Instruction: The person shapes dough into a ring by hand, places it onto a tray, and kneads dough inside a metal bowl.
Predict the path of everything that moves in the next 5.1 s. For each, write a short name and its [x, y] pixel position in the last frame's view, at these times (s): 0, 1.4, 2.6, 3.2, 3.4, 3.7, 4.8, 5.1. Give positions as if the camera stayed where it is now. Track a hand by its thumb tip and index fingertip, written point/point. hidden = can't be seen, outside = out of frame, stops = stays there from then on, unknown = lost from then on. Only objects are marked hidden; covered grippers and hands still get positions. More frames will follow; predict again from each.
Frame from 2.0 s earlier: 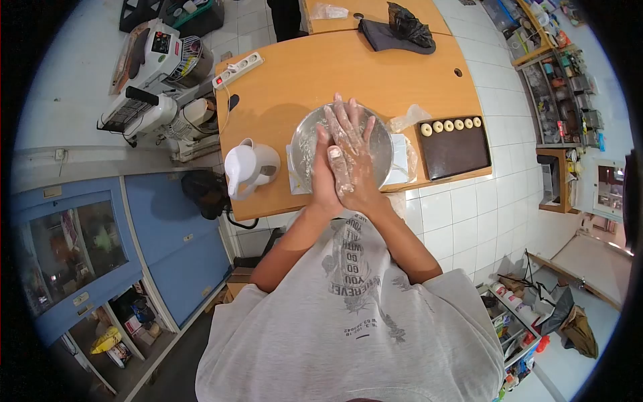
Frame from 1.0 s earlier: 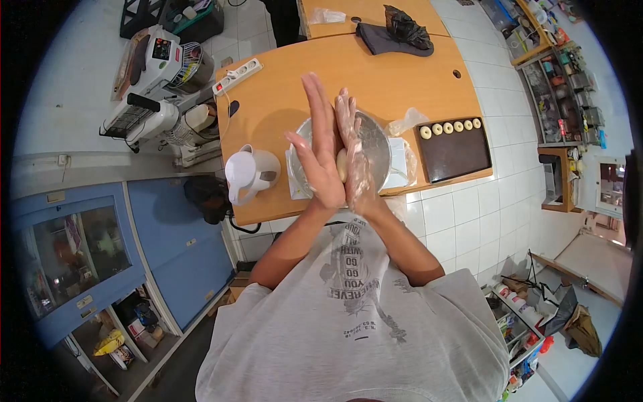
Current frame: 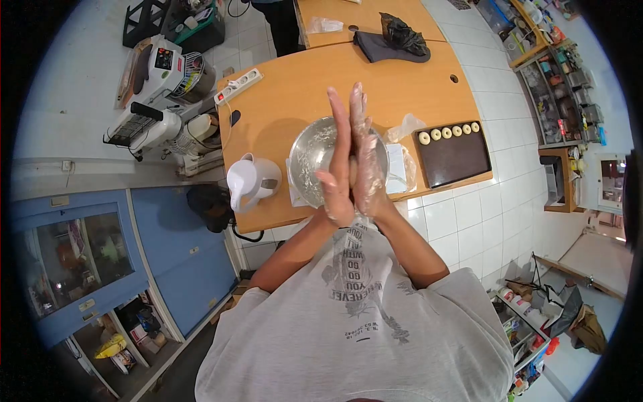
small pale dough ball: [353, 173] hidden [343, 173] [345, 191] [339, 183] [329, 172] [335, 165] [336, 163]
left hand: [310, 171]/[327, 88] [314, 120]/[317, 88] [291, 151]/[323, 98] [305, 175]/[330, 99] [303, 167]/[323, 101] [285, 122]/[337, 95] [288, 135]/[343, 107] [286, 128]/[343, 104]
right hand: [368, 142]/[359, 94] [335, 148]/[340, 105] [396, 133]/[358, 84] unknown

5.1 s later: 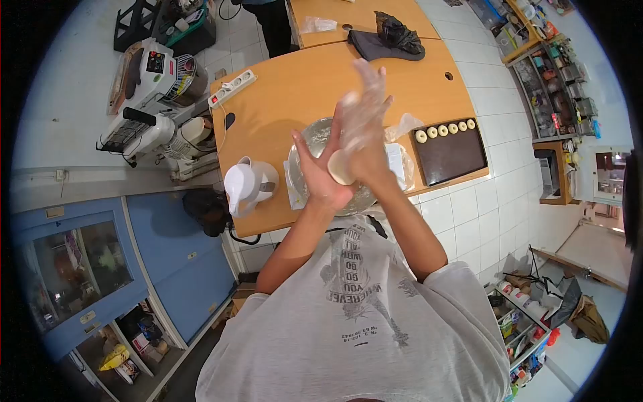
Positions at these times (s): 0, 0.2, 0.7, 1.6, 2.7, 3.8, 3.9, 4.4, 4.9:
small pale dough ball: [341, 167] [341, 170] [335, 159] [331, 166] [352, 168] [346, 173] [345, 171] [345, 182] [351, 182]
left hand: [288, 132]/[345, 107] [290, 129]/[345, 106] [279, 120]/[340, 92] [280, 128]/[328, 113] [337, 172]/[340, 150] [331, 178]/[329, 157] [331, 173]/[329, 154] [326, 177]/[330, 169] [336, 186]/[350, 158]
right hand: [341, 101]/[352, 67] [326, 113]/[350, 68] [355, 99]/[363, 60] [340, 169]/[335, 142] [367, 165]/[370, 147] [357, 185]/[364, 162] [354, 186]/[359, 162] [358, 181]/[357, 172] [359, 173]/[367, 157]

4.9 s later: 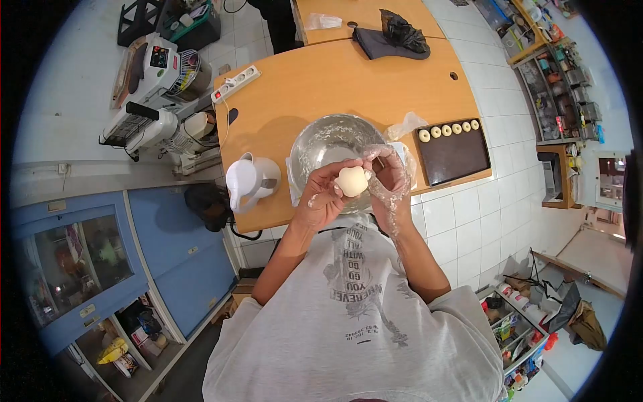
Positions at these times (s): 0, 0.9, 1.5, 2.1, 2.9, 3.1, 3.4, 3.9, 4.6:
small pale dough ball: [352, 181] [352, 164] [351, 161] [352, 170] [348, 163] [347, 163] [348, 167] [345, 159] [349, 168]
left hand: [337, 185]/[352, 156] [335, 170]/[335, 156] [357, 177]/[350, 155] [353, 183]/[352, 142] [337, 168]/[341, 145] [341, 167]/[342, 146] [344, 170]/[343, 152] [349, 174]/[340, 141] [356, 185]/[347, 145]

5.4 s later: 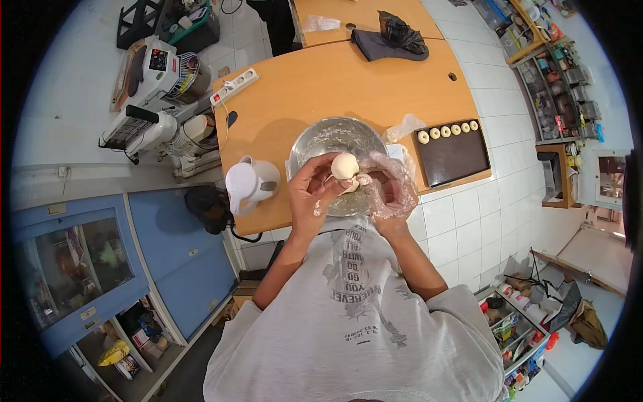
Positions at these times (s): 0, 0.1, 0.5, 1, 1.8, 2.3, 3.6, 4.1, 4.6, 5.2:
small pale dough ball: [345, 166] [345, 166] [351, 163] [345, 170] [349, 173] [351, 173] [347, 171] [347, 172] [348, 179] [348, 180]
left hand: [350, 182]/[336, 152] [351, 181]/[338, 150] [349, 179]/[343, 146] [338, 171]/[341, 152] [348, 183]/[348, 156] [351, 186]/[350, 155] [348, 183]/[349, 151] [348, 186]/[346, 152] [346, 193]/[347, 158] [344, 186]/[346, 162]
right hand: [359, 175]/[366, 159] [358, 173]/[365, 156] [359, 174]/[364, 156] [363, 182]/[357, 166] [368, 185]/[362, 173] [366, 182]/[367, 166] [365, 176]/[362, 161] [361, 184]/[362, 160] [363, 185]/[361, 170] [368, 186]/[364, 168]

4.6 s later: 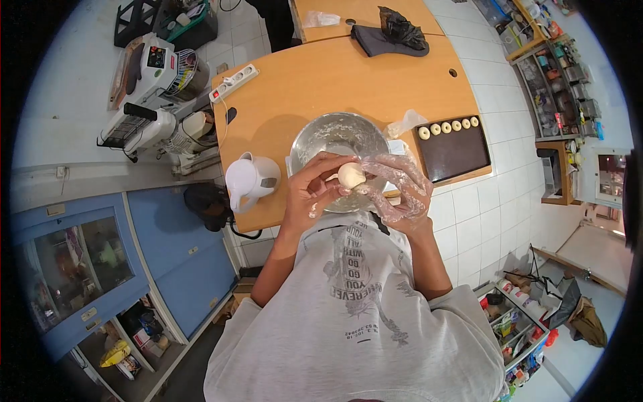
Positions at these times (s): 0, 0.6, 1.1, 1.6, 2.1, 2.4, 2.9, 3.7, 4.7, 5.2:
small pale dough ball: [352, 175] [352, 176] [351, 176] [352, 172] [351, 170] [349, 169] [349, 173] [349, 168] [335, 174] hidden
left hand: [349, 190]/[350, 154] [347, 183]/[350, 158] [349, 185]/[352, 160] [348, 177]/[350, 151] [350, 182]/[348, 151] [349, 178]/[348, 152] [342, 171]/[350, 159] [346, 171]/[350, 155] [304, 133]/[349, 116] [335, 150]/[349, 123]
right hand: [367, 182]/[366, 166] [372, 182]/[369, 164] [372, 183]/[368, 167] [372, 181]/[370, 165] [370, 175]/[368, 161] [370, 174]/[367, 163] [370, 177]/[368, 163] [368, 177]/[366, 166] [349, 175]/[345, 157] [341, 163]/[337, 130]

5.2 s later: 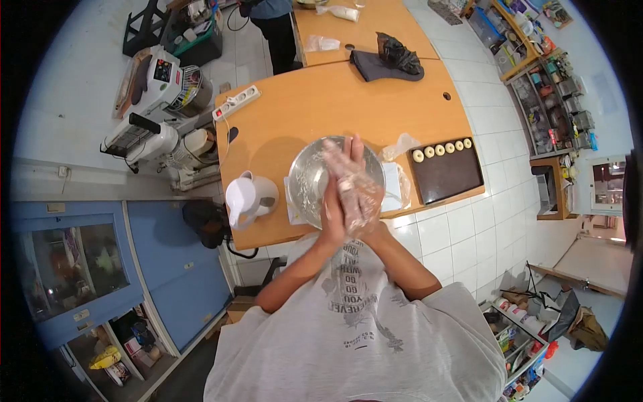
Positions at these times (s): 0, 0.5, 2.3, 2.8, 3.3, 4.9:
left hand: [332, 170]/[345, 145] [332, 177]/[326, 158] [357, 189]/[367, 157] [357, 197]/[362, 162] [369, 210]/[376, 174] [325, 189]/[337, 162]
right hand: [336, 182]/[333, 152] [331, 196]/[321, 167] [351, 199]/[339, 173] [347, 233]/[334, 205] [364, 202]/[355, 177] [340, 201]/[326, 179]

